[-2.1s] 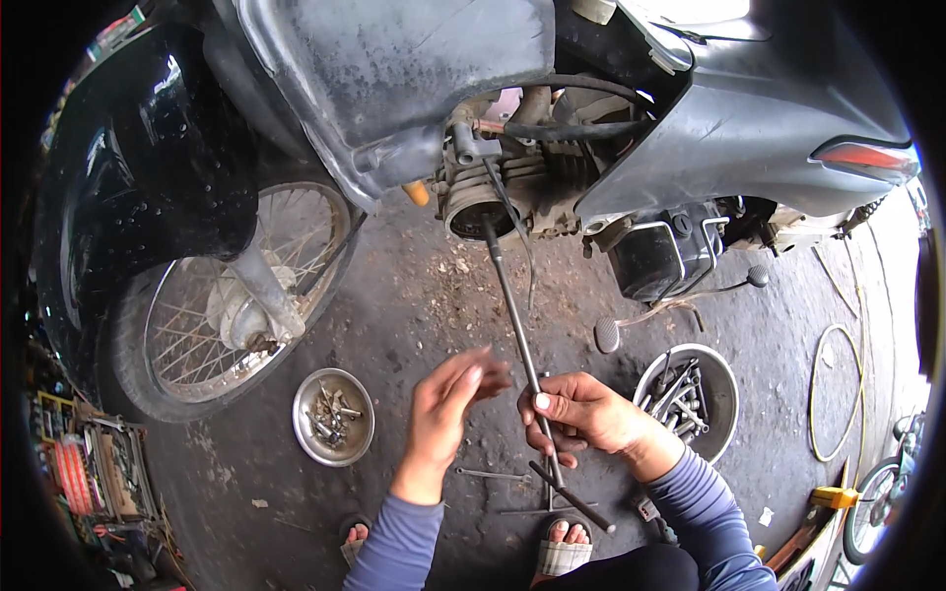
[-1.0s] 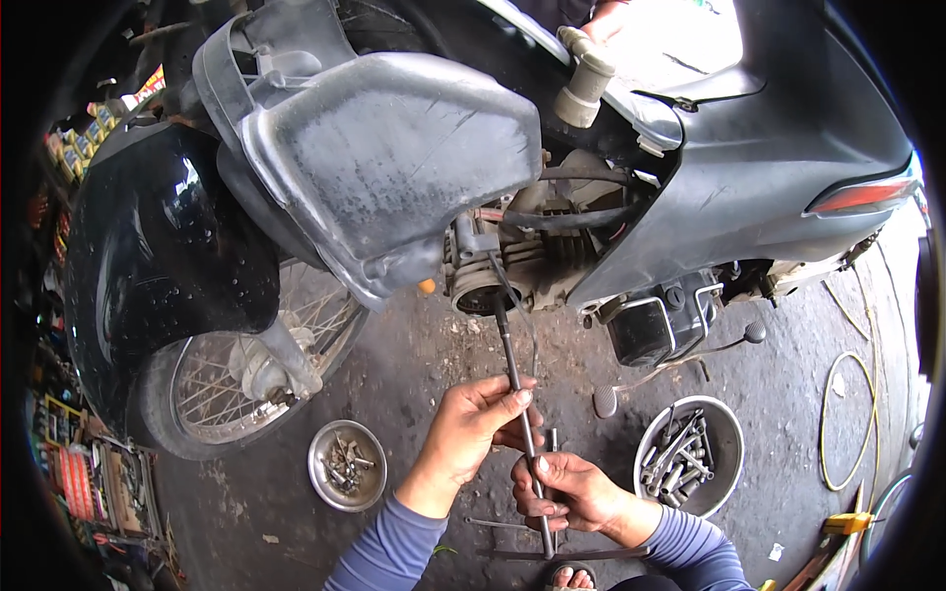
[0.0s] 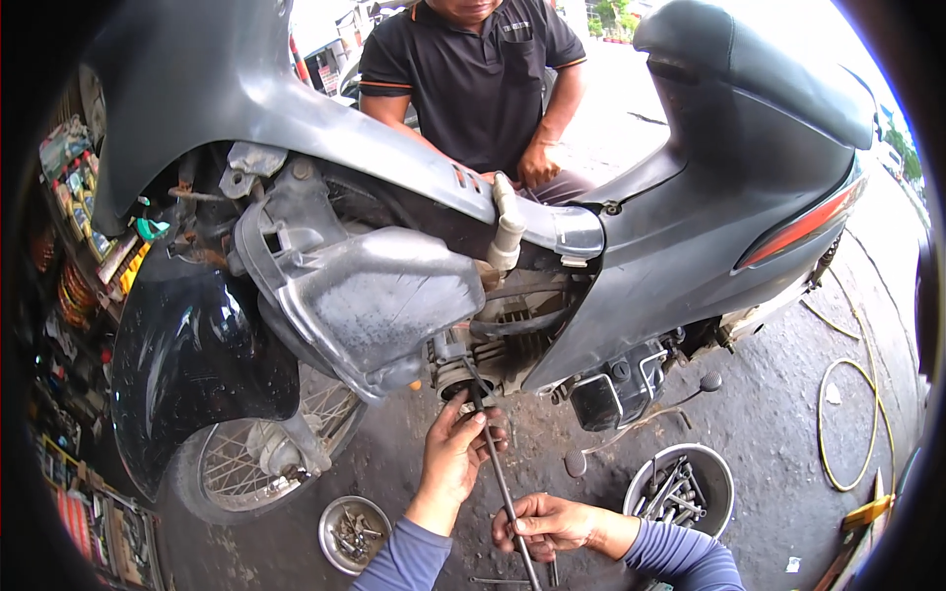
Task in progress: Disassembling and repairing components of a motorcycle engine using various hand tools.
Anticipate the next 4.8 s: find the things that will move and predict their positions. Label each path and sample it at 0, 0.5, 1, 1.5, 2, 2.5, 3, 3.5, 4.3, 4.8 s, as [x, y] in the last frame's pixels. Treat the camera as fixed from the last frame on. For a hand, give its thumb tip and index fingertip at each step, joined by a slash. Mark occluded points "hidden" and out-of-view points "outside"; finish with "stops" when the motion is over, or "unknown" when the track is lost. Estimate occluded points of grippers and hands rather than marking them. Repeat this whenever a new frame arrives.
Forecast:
T-handle socket wrench: [501, 485] [500, 484] [501, 493] [483, 485] [479, 537] [513, 558] [520, 572] [535, 572] [500, 480] [507, 468]
small metal bolt: hidden hidden hidden hidden hidden [366, 533] [349, 541] [357, 541] hidden hidden
left hand: [482, 415]/[473, 389] [476, 408]/[474, 388] [477, 404]/[479, 391] [481, 395]/[489, 389] [451, 474]/[469, 471] [369, 536]/[370, 531] [351, 552]/[348, 544] [361, 544]/[357, 538] [457, 430]/[428, 407] [452, 387]/[432, 365]
right hand: [520, 527]/[503, 534] [519, 524]/[497, 536] [520, 527]/[500, 537] [535, 521]/[521, 532] [532, 577]/[539, 587] [559, 587]/outside [571, 590]/outside outside [530, 503]/[511, 512] [534, 498]/[517, 503]

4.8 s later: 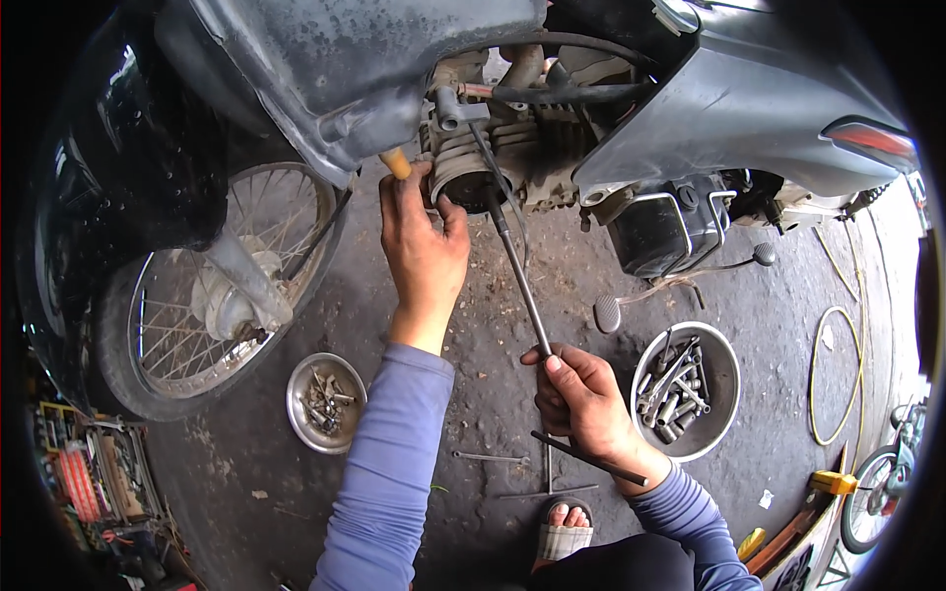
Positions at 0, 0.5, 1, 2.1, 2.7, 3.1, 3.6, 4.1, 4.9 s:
T-handle socket wrench: [532, 310] [520, 300] [503, 400] [481, 445] stops
left hand: [450, 199]/[425, 166] [458, 185]/[430, 156] [472, 186]/[431, 152] [490, 199]/[431, 148] [480, 194]/[429, 149] [474, 184]/[426, 155] [459, 199]/[422, 166] [469, 202]/[433, 174] [462, 226]/[427, 187]
right hand: [553, 359]/[529, 364] [536, 355]/[512, 353] [534, 431]/[534, 425] [490, 240]/[511, 179] [493, 240]/[498, 177] [492, 241]/[507, 184] [489, 252]/[515, 205] [477, 248]/[510, 206] [486, 248]/[512, 203]

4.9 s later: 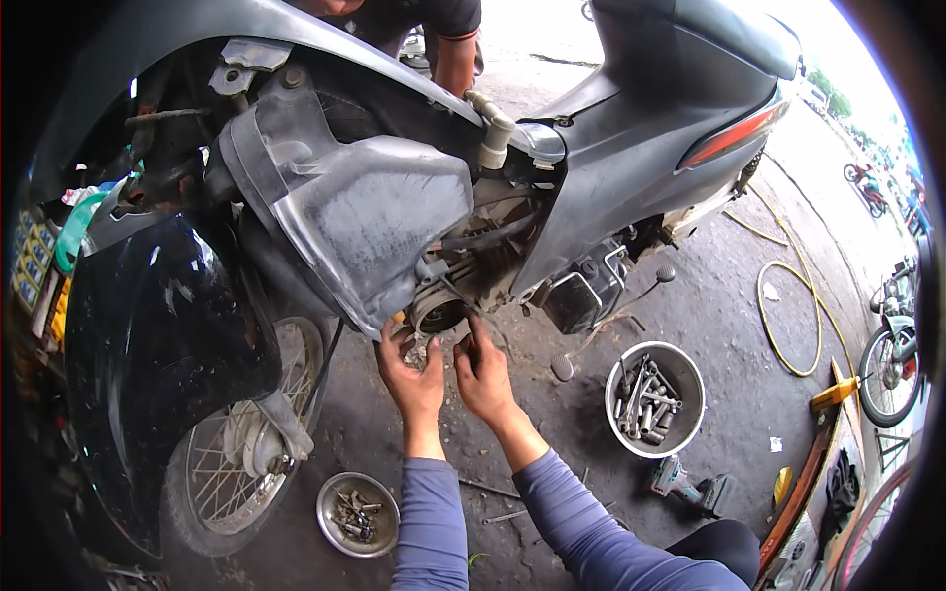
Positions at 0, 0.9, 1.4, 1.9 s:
left hand: [438, 341]/[403, 318] [465, 317]/[454, 303] [463, 308]/[458, 305] [449, 313]/[441, 307]
right hand: [460, 352]/[468, 313] [452, 377]/[453, 345] [478, 358]/[483, 319] [481, 354]/[476, 313]

